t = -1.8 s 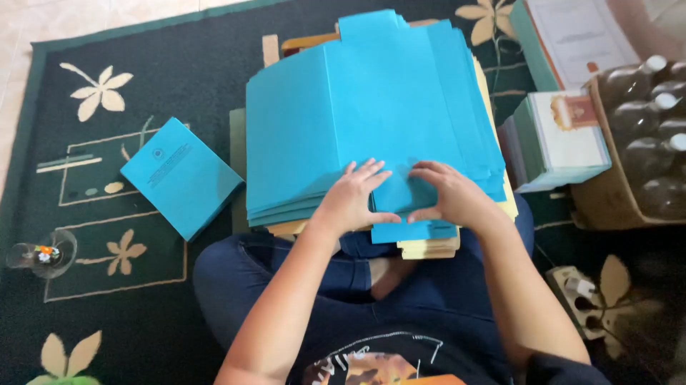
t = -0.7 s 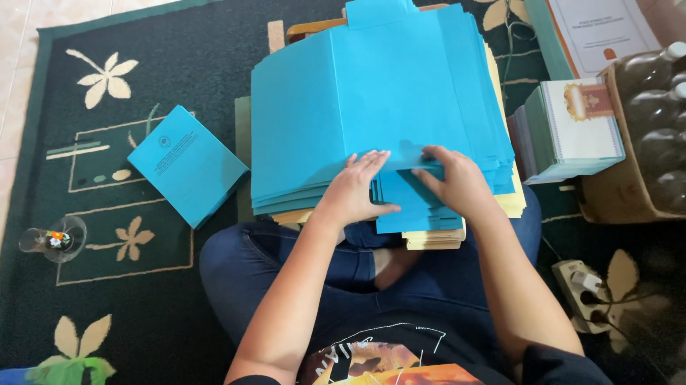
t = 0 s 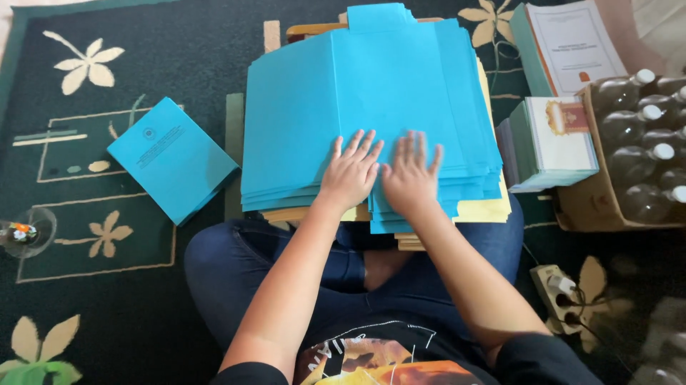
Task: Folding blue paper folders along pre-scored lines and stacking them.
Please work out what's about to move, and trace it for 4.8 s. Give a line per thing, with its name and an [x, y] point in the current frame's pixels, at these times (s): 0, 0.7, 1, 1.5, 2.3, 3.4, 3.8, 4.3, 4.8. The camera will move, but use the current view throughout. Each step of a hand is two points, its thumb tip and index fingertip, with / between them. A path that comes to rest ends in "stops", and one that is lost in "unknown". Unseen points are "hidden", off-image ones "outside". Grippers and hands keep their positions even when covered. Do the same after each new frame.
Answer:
blue paper folder: [362, 105] [364, 111] [363, 110] [353, 118] [316, 111] [308, 114] [389, 138] [375, 122] [379, 142]
left hand: [375, 166]/[383, 144] [387, 175]/[382, 148] [396, 174]/[384, 148] [368, 183]/[377, 170] [401, 171]/[397, 142] [385, 170]/[395, 155] [384, 212]/[397, 209] [284, 102]/[274, 98] [360, 141]/[330, 108]
right hand: [385, 167]/[401, 142] [411, 164]/[429, 138] [445, 162]/[473, 141] [450, 168]/[461, 139] [407, 158]/[404, 128] [438, 100]/[427, 91] [506, 132]/[523, 103] [453, 83]/[462, 71] [422, 114]/[428, 89]

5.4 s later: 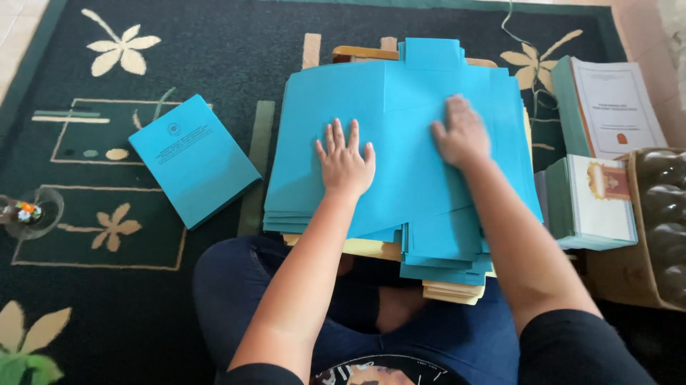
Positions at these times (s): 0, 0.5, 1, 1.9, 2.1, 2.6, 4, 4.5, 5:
blue paper folder: [405, 166] [406, 165] [412, 159] [435, 144] [373, 146] [190, 109] [227, 137] [221, 138] [222, 141]
left hand: [369, 147]/[353, 124] [368, 149]/[350, 126] [371, 153]/[355, 127] [293, 255]/[287, 241] [212, 267]/[215, 255] [98, 213]/[75, 208] [214, 217]/[184, 206] stops
right hand: [432, 125]/[451, 99] [382, 138]/[396, 109] [458, 172]/[476, 146] [435, 209]/[483, 181] [355, 209]/[355, 183] [198, 119]/[195, 109] [255, 164]/[249, 126] [260, 184]/[237, 138] [261, 188]/[237, 138]

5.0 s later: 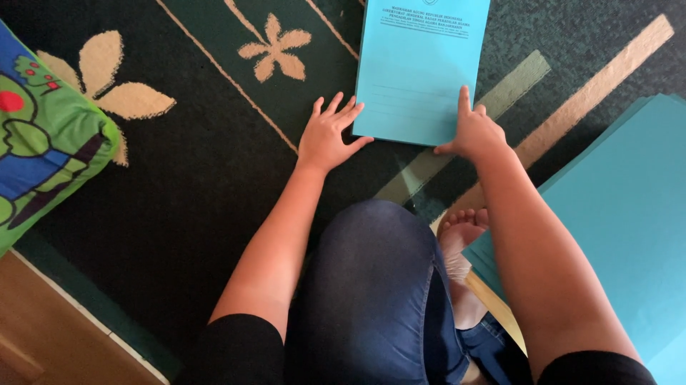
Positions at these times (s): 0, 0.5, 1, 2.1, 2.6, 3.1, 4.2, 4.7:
blue paper folder: [632, 214] [632, 214] [632, 214] [632, 214] [626, 265] [612, 265] [604, 244] [559, 210]
left hand: [372, 138]/[363, 103] [372, 138]/[363, 105] [373, 140]/[361, 103] [350, 118]/[351, 99] [610, 360]/[640, 345] [613, 349]/[663, 337] [573, 328]/[583, 331] [580, 344]/[593, 322]
right hand: [434, 155]/[467, 90] [434, 151]/[466, 82] [435, 155]/[468, 89] [518, 244]/[539, 195] [577, 383]/[628, 356] [630, 381]/[660, 374] outside [563, 340]/[577, 318]

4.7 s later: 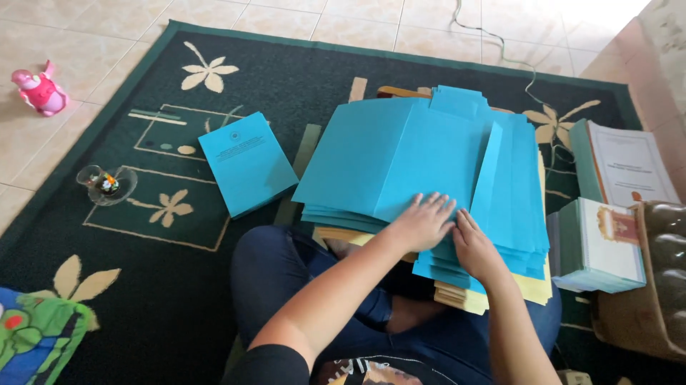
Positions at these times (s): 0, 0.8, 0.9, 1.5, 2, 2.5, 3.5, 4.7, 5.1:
blue paper folder: [402, 163] [400, 165] [397, 165] [393, 165] [435, 176] [450, 186] [426, 199] [429, 192] [443, 171]
left hand: [452, 225]/[454, 205] [462, 243]/[468, 220] [458, 240]/[467, 220] [466, 253]/[466, 220] [447, 243]/[455, 240] [378, 150]/[380, 153] [406, 171]/[395, 147] [418, 239]/[414, 189] [387, 216]/[384, 217]
right hand: [453, 232]/[456, 212] [477, 191]/[484, 169] [477, 177]/[486, 157] [473, 179]/[483, 162] [532, 228]/[559, 205] [528, 185]/[537, 173] [417, 174]/[423, 147] [473, 208]/[495, 187] [510, 208]/[515, 187]

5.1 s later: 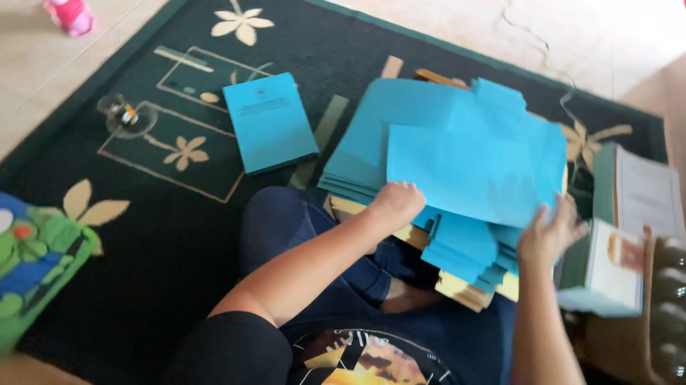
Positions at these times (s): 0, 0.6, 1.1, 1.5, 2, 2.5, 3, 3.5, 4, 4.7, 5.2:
blue paper folder: [472, 171] [395, 116] [294, 89] [298, 111] [296, 110] [293, 108] [290, 109] [292, 109] [294, 109] [297, 114] [303, 116]
left hand: [412, 201]/[409, 202] [299, 156]/[300, 156] [253, 137]/[239, 128] [288, 168]/[269, 149] [288, 167]/[276, 154] [288, 167]/[276, 154] [288, 167]/[274, 153] [288, 167]/[275, 154] [289, 168]/[274, 154] [288, 168]/[274, 156] [280, 139]/[282, 130]
right hand: [536, 217]/[547, 198] [400, 161]/[411, 146] [326, 100]/[330, 84] [342, 129]/[349, 115] [338, 136]/[340, 115] [331, 140]/[333, 118] [325, 159]/[324, 121] [331, 158]/[331, 124] [339, 158]/[333, 128] [336, 163]/[342, 141] [503, 214]/[513, 188]

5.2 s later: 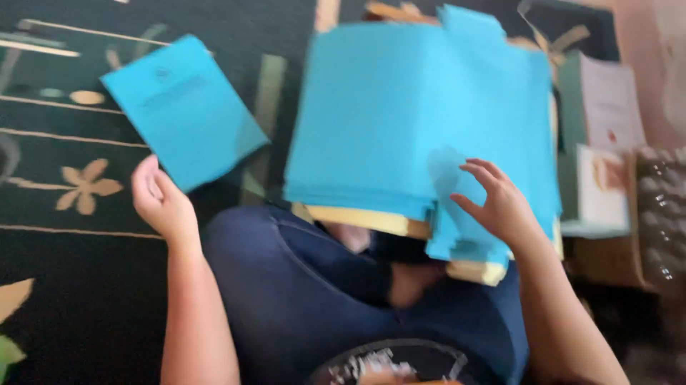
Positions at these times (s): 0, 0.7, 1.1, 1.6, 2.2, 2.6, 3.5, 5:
blue paper folder: [423, 128] [425, 123] [419, 126] [416, 125] [406, 118] [400, 123] [359, 121] [359, 133]
left hand: [159, 171]/[156, 157] [441, 228]/[431, 185] [436, 193]/[445, 180] [437, 206]/[436, 174] [408, 193]/[429, 179] [408, 193]/[426, 184] [436, 193]/[436, 168] [435, 225]/[445, 203]
right hand: [456, 201]/[462, 169] [465, 217]/[464, 193] [467, 199]/[500, 168] [444, 202]/[464, 174] [525, 211]/[537, 191] [492, 201]/[511, 173] [434, 173]/[442, 146] [519, 130]/[504, 121]

